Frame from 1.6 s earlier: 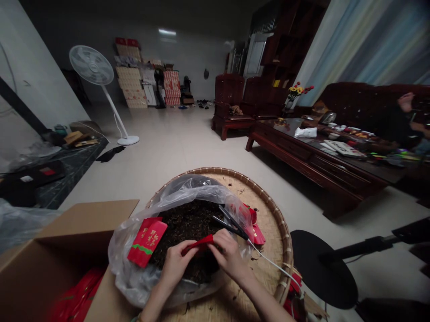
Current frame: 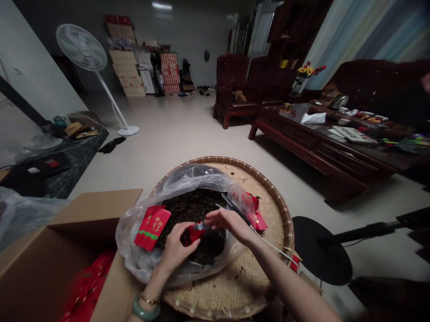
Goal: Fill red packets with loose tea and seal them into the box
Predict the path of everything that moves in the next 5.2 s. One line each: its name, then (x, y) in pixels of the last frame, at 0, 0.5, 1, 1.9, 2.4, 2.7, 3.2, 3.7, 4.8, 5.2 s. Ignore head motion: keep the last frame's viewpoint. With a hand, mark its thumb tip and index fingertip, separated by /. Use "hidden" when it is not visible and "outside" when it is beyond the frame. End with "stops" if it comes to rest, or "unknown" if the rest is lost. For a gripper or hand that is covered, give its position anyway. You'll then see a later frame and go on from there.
red foil tea packet: (196, 233) (191, 227) (184, 225) (184, 223) (188, 225) (191, 226) (193, 227) (200, 228) stops
handful of dark tea leaves: hidden hidden hidden hidden (210, 225) (209, 222) (213, 221) (219, 211) hidden hidden
left hand: (196, 238)/(195, 225) (191, 234)/(186, 219) (187, 230)/(180, 217) (187, 229)/(180, 216) (191, 231)/(184, 217) (193, 233)/(187, 219) (195, 234)/(189, 220) (203, 234)/(198, 221) stops
right hand: (218, 209)/(205, 218) (212, 246)/(199, 229) (199, 239)/(194, 221) (202, 236)/(195, 217) (206, 218)/(204, 212) (215, 211)/(206, 211) (215, 211)/(209, 209) (228, 199)/(221, 199) (206, 232)/(194, 214) (207, 226)/(199, 206)

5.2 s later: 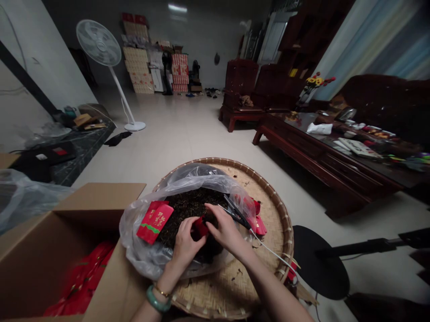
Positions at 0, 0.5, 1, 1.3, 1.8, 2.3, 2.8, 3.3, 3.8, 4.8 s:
red foil tea packet: (200, 227) (199, 224) (199, 225) (197, 224) (199, 228) (199, 231) (197, 231) (206, 233) (207, 233) (203, 240)
left hand: (202, 232)/(200, 219) (202, 231)/(199, 218) (202, 231)/(198, 219) (203, 231)/(196, 218) (202, 232)/(197, 220) (201, 234)/(195, 221) (203, 236)/(193, 222) (208, 251)/(209, 240) (209, 256)/(206, 250) (205, 224)/(204, 228)
right hand: (209, 224)/(203, 204) (203, 230)/(201, 209) (207, 222)/(200, 216) (205, 229)/(196, 216) (202, 221)/(198, 221) (209, 225)/(204, 225) (207, 232)/(202, 233) (212, 223)/(214, 226) (214, 222)/(220, 227) (208, 223)/(210, 226)

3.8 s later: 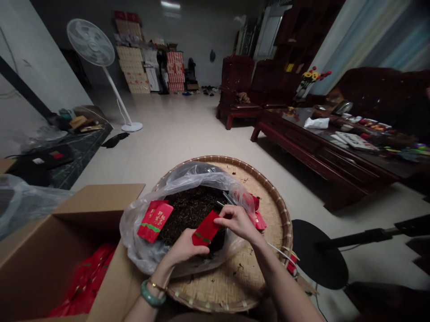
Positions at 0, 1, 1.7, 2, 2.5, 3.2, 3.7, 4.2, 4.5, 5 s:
red foil tea packet: (207, 230) (204, 236) (205, 236) (202, 235) (202, 233) (204, 236) (205, 240) (204, 242) (203, 242) (205, 239)
black corded handheld heat sealer: (232, 205) (232, 205) (232, 205) (233, 208) (227, 218) (222, 221) (217, 221) (217, 222) (218, 221) (229, 212)
left hand: (210, 252)/(206, 247) (205, 222)/(203, 225) (214, 233)/(211, 227) (211, 229)/(209, 227) (212, 230)/(209, 228) (214, 236)/(210, 233) (216, 237)/(212, 234) (215, 237)/(211, 234) (202, 219)/(213, 231) (205, 221)/(211, 230)
right hand: (213, 219)/(219, 224) (207, 221)/(210, 224) (207, 223)/(210, 229) (226, 208)/(228, 196) (224, 229)/(219, 211) (221, 231)/(214, 218) (216, 229)/(209, 219) (215, 229)/(209, 221) (216, 228)/(210, 221) (223, 218)/(219, 210)

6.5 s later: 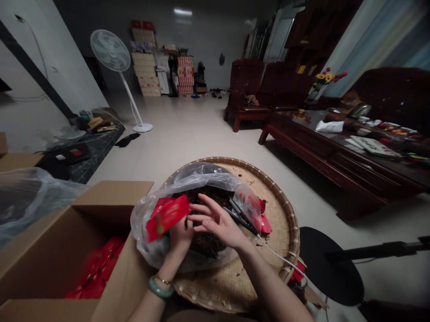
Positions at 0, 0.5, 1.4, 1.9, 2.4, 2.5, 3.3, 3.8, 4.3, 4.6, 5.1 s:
red foil tea packet: (168, 217) (104, 267) stops
red foil tea packet: (168, 212) (170, 210) (202, 233) (208, 227) (212, 220) (213, 220) (208, 227) (192, 214) stops
left hand: (188, 217)/(191, 210) (172, 213)/(170, 208) (207, 223)/(204, 222) (204, 224)/(205, 221) (202, 219)/(203, 212) (202, 220)/(203, 212) (206, 231)/(208, 218) (194, 218)/(188, 207) stops
right hand: (209, 215)/(206, 197) (216, 214)/(213, 214) (210, 218)/(207, 217) (219, 216)/(215, 218) (216, 218)/(212, 219) (214, 222)/(208, 220) (213, 217)/(208, 231) (204, 239)/(202, 211) (208, 230)/(204, 220) (208, 226)/(205, 216) (209, 215)/(208, 210)

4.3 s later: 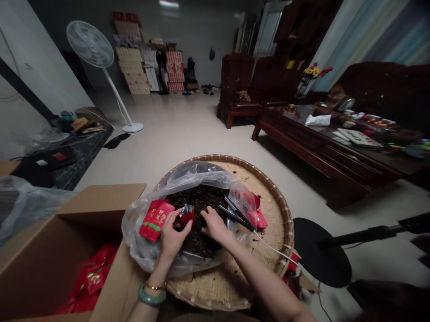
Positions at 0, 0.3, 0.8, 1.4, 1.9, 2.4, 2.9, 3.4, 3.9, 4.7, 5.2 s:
red foil tea packet: (186, 216) (186, 215) (186, 215) (188, 216) (194, 217) (203, 219) (205, 219) (202, 219) (203, 220) (200, 221) (191, 215)
handful of dark tea leaves: hidden (206, 217) (207, 218) (211, 215) (215, 213) (221, 205) (214, 206) hidden hidden hidden hidden
left hand: (189, 219)/(183, 209) (189, 219)/(183, 209) (189, 219)/(182, 209) (191, 220)/(185, 210) (196, 222)/(191, 211) (205, 224)/(203, 212) (207, 224)/(204, 211) (204, 224)/(202, 210) (205, 226)/(203, 212) (198, 225)/(202, 211) (187, 221)/(191, 205)
right hand: (205, 229)/(200, 219) (204, 225)/(201, 216) (205, 215)/(203, 209) (212, 206)/(208, 205) (217, 203)/(214, 201) (226, 193)/(220, 192) (226, 196)/(213, 193) (212, 217)/(202, 204) (213, 217)/(203, 205) (209, 217)/(206, 212) (215, 225)/(209, 210)

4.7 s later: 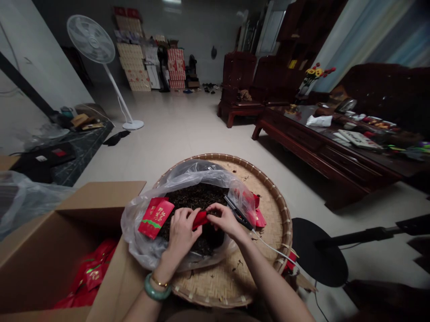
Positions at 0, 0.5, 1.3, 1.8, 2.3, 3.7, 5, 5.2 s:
red foil tea packet: (200, 219) (190, 213) (177, 214) (177, 214) (178, 215) (183, 215) (188, 218) (193, 221)
handful of dark tea leaves: hidden hidden hidden hidden (202, 216) (211, 207) (212, 211) (216, 208)
left hand: (197, 223)/(201, 209) (186, 219)/(190, 203) (181, 215)/(178, 204) (181, 215)/(177, 203) (183, 216)/(179, 204) (186, 217)/(183, 205) (190, 220)/(188, 208) (195, 222)/(193, 209)
right hand: (208, 215)/(205, 210) (214, 223)/(208, 209) (200, 208)/(194, 198) (207, 214)/(201, 204) (202, 224)/(199, 209) (214, 200)/(206, 199) (217, 200)/(209, 197) (220, 196)/(215, 195)

